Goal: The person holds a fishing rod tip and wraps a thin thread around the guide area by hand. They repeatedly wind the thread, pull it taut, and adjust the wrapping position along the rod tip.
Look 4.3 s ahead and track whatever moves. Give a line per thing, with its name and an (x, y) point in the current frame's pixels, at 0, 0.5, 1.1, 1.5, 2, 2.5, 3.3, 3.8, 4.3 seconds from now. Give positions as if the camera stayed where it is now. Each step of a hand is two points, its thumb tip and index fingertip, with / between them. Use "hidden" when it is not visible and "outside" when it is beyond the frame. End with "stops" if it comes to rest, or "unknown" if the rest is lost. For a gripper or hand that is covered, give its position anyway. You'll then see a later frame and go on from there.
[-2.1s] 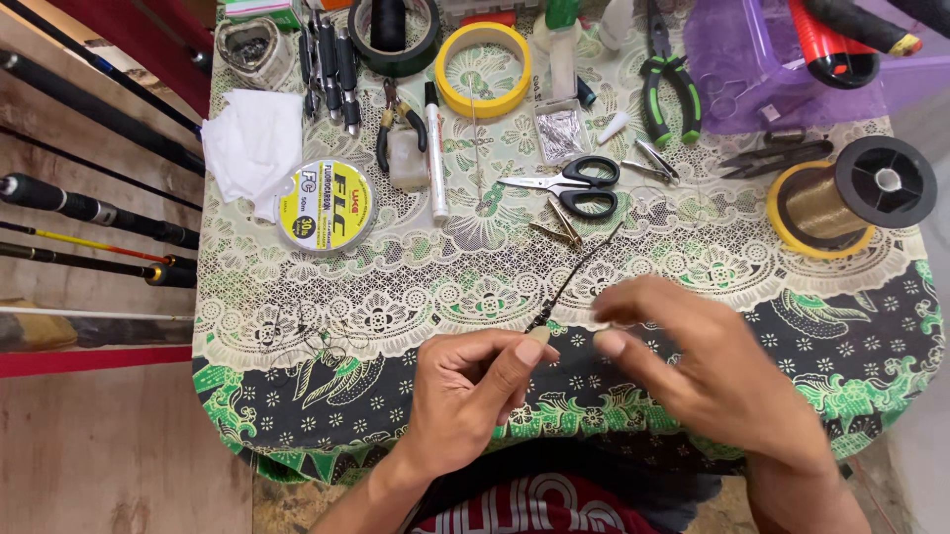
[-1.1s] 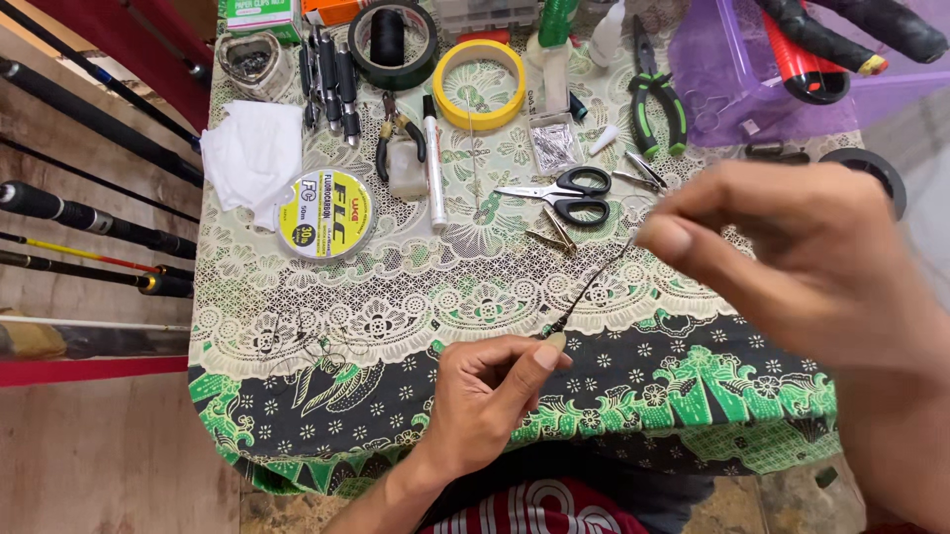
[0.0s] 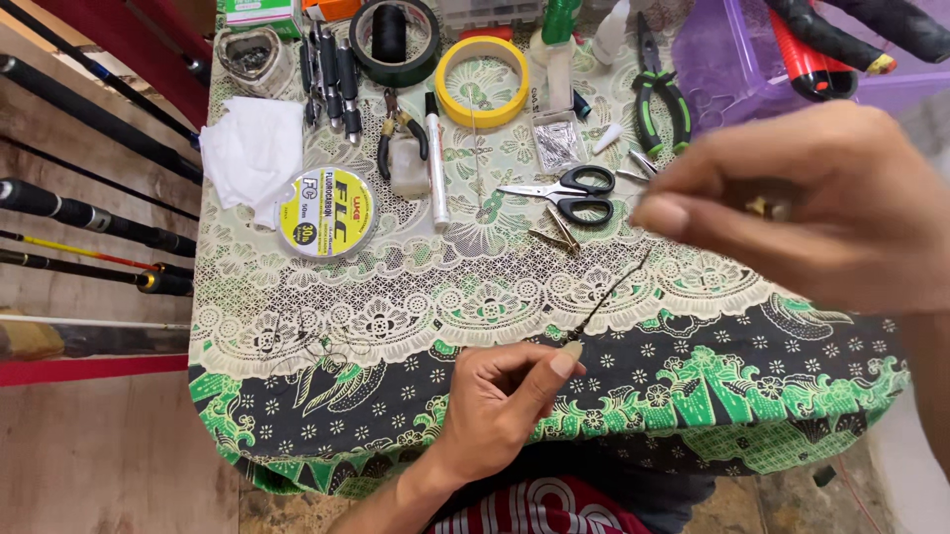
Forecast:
black telescopic fishing rod: (574, 335) (498, 313) (552, 317) (563, 310) (562, 300) (532, 293) (513, 292) (527, 301) (523, 303)
thin wrapping thread: (604, 280) (586, 305) hidden hidden hidden (545, 326) (548, 317) (573, 335) (573, 347)
left hand: (569, 361)/(584, 380) (495, 343)/(518, 356) (541, 343)/(565, 375) (552, 336)/(576, 368) (552, 320)/(575, 353) (522, 315)/(549, 345) (501, 306)/(526, 342) (512, 320)/(538, 356) (508, 319)/(535, 355)
right hand: (646, 228)/(643, 234) (690, 302)/(675, 297) (651, 341)/(633, 275) (645, 370)/(577, 282) (588, 378)/(564, 332) (582, 355)/(556, 338) (589, 334)/(585, 333) (628, 354)/(622, 352) (628, 376)/(626, 365)

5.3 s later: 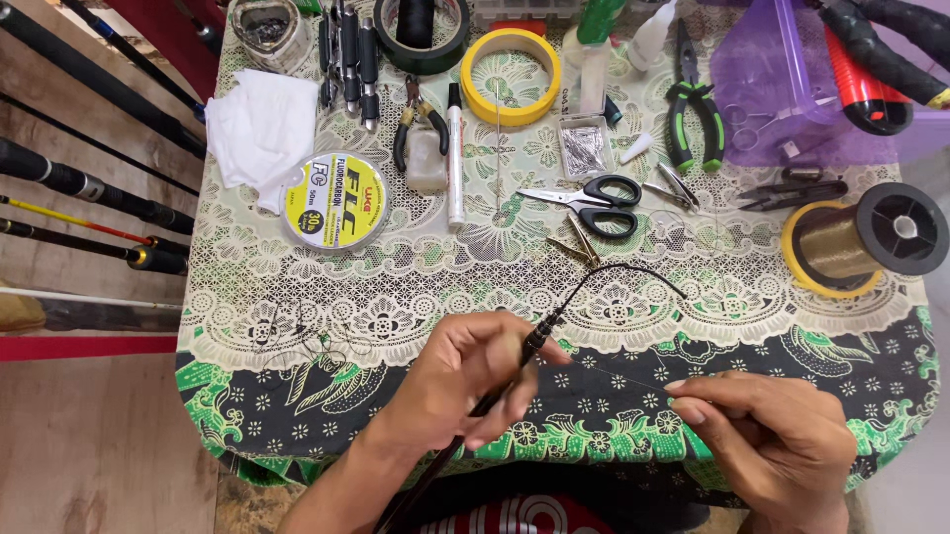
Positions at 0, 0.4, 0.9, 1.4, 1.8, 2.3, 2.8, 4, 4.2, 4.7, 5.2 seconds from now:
black telescopic fishing rod: (536, 340) (547, 347) (550, 347) (558, 356) (550, 350) (553, 348) (557, 352) (559, 348) (564, 349) (572, 349) (605, 332)
thin wrapping thread: (609, 372) (610, 374) (611, 375) (614, 377) (613, 373) (616, 375) (609, 371) (623, 370) (623, 372) (636, 376) (672, 357)
left hand: (527, 363)/(545, 367) (540, 374)/(540, 386) (551, 387)/(514, 379) (543, 383)/(555, 396) (559, 394)/(532, 368) (557, 390)/(525, 371) (551, 388)/(534, 394) (556, 382)/(532, 385) (552, 374)/(557, 390) (560, 378)/(563, 393) (588, 368)/(604, 393)
right hand: (678, 400)/(683, 393) (669, 398)/(677, 386) (678, 401)/(688, 385) (669, 393)/(677, 382) (678, 401)/(687, 389) (679, 402)/(688, 388) (664, 389)/(669, 379) (692, 393)/(701, 379) (690, 392)/(696, 378) (706, 399)/(718, 385) (741, 388)/(742, 364)

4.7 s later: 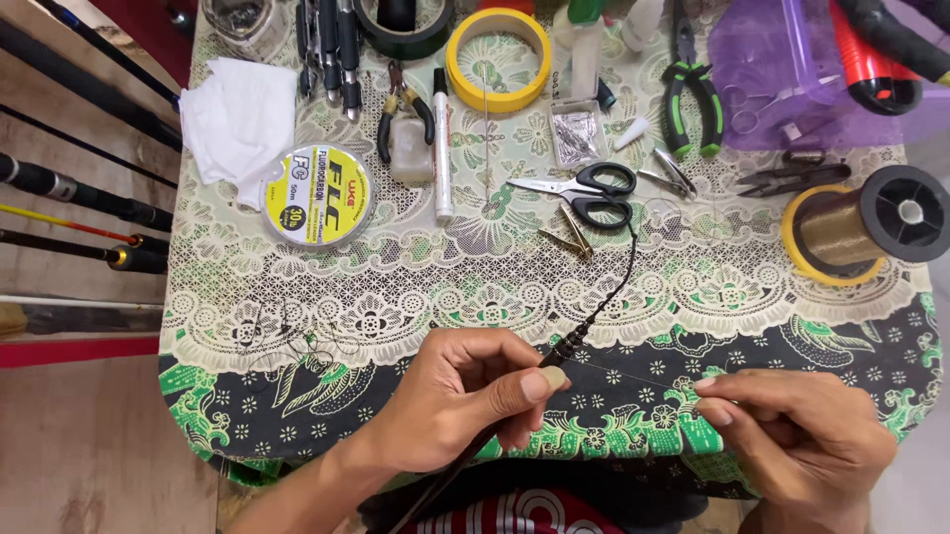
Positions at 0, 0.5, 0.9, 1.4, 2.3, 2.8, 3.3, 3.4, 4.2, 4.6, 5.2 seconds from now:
black telescopic fishing rod: (561, 350) (595, 335) (567, 293) (551, 277) (546, 281) (535, 276) (542, 282) (543, 282) (546, 281) stops
thin wrapping thread: (629, 375) (666, 358) (635, 313) (616, 298) (600, 299) stops
left hand: (549, 381)/(552, 396) (576, 374)/(594, 399) (543, 324)/(585, 355) (543, 319)/(521, 306) (530, 311)/(520, 311) (530, 319)/(504, 302) (529, 318)/(513, 313) (528, 317)/(514, 315) (538, 323)/(514, 315) (536, 315)/(550, 330) (541, 326)/(521, 322)
right hand: (703, 397)/(715, 382) (739, 388)/(740, 363) (703, 338)/(695, 314) (683, 324)/(680, 303) (657, 323)/(654, 301) (675, 331)/(679, 306) (665, 322)/(665, 299) (663, 323)/(664, 298) (666, 327)/(660, 312) stops

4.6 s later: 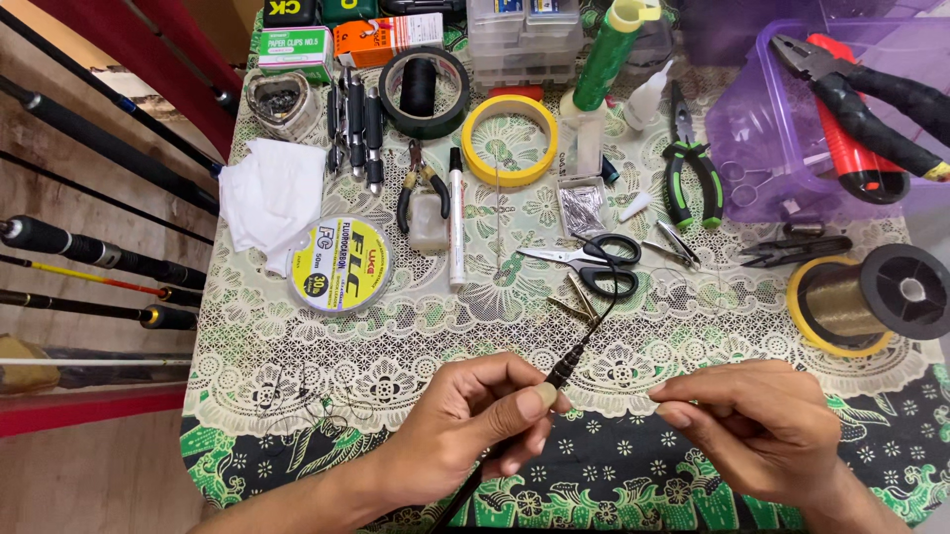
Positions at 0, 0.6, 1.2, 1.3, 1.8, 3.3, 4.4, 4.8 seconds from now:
black telescopic fishing rod: (563, 369) (558, 370) (564, 377) (559, 373) (568, 379) (560, 395) (564, 394) (555, 380)
thin wrapping thread: (609, 386) (611, 387) (621, 402) (624, 405) (626, 402) (633, 430) (627, 413) (622, 415)
left hand: (542, 402)/(556, 414) (548, 411)/(528, 404) (550, 407)/(564, 415) (551, 408)/(547, 408) (551, 408)/(573, 422) (563, 445)/(549, 428) (547, 430)/(551, 436) (541, 426)/(541, 412)
right hand: (666, 409)/(662, 391) (667, 412)/(665, 391) (683, 434)/(683, 414) (696, 440)/(695, 423) (689, 429)/(691, 415) (711, 478)/(709, 446) (696, 440)/(701, 420) (690, 464)/(696, 438)

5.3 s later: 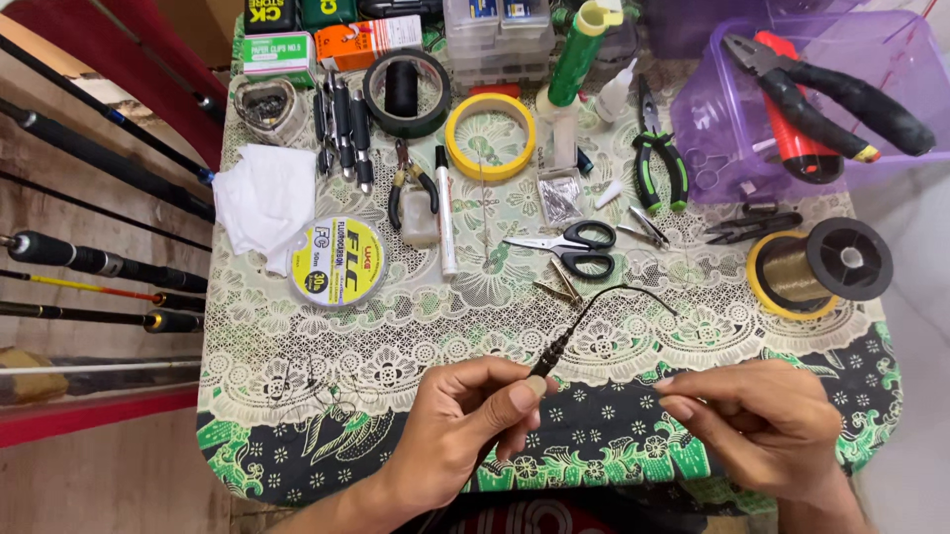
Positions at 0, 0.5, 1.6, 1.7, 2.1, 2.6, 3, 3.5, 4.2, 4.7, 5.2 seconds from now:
black telescopic fishing rod: (548, 359) (540, 355) (555, 365) (558, 368) (555, 362) (565, 373) (570, 370) (577, 368) (572, 364) (545, 352) (554, 352)
left hand: (532, 393)/(544, 394) (546, 397)/(530, 377) (544, 399)/(543, 396) (541, 400)/(549, 398) (548, 402)/(554, 387) (557, 414)/(545, 403) (567, 419)/(565, 399) (565, 409)/(552, 366) (560, 404)/(556, 365) (540, 398)/(533, 361) (548, 395)/(542, 358)
right hand: (661, 405)/(666, 385) (658, 418)/(660, 399) (672, 414)/(676, 400) (669, 411)/(670, 391) (665, 418)/(665, 405) (662, 407)/(667, 386) (659, 404)/(660, 381) (650, 404)/(653, 382) (646, 405)/(647, 388) (682, 345)/(644, 287) (595, 374)/(584, 326)

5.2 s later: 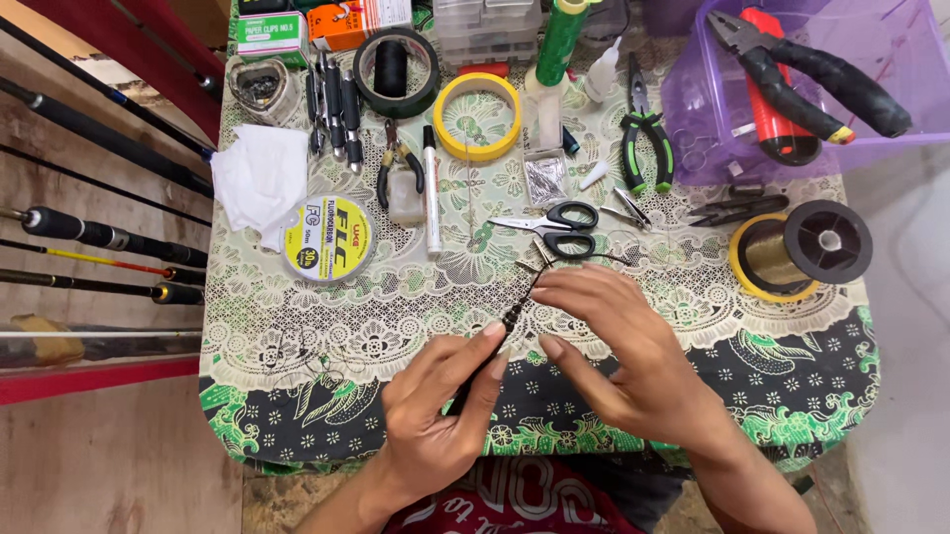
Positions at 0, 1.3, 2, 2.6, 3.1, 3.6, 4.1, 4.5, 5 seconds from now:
black telescopic fishing rod: (506, 322) (517, 299) (529, 301) (530, 304) (528, 310) (520, 311) (524, 313) (531, 317) (534, 316)
thin wrapping thread: hidden hidden (543, 313) (541, 317) (549, 323) (547, 321) (553, 321) stops
left hand: (501, 362)/(492, 327) (507, 341)/(500, 306) (517, 340)/(517, 309) (518, 343)/(516, 309) (513, 352)/(512, 306) (504, 349)/(513, 298) (520, 352)/(502, 342) (520, 353)/(509, 346) (513, 346)/(530, 341)
right hand: (546, 343)/(538, 299) (580, 311)/(519, 287) (566, 303)/(558, 304) (576, 320)/(575, 263) (595, 324)/(596, 255) (598, 322)/(602, 251) stops

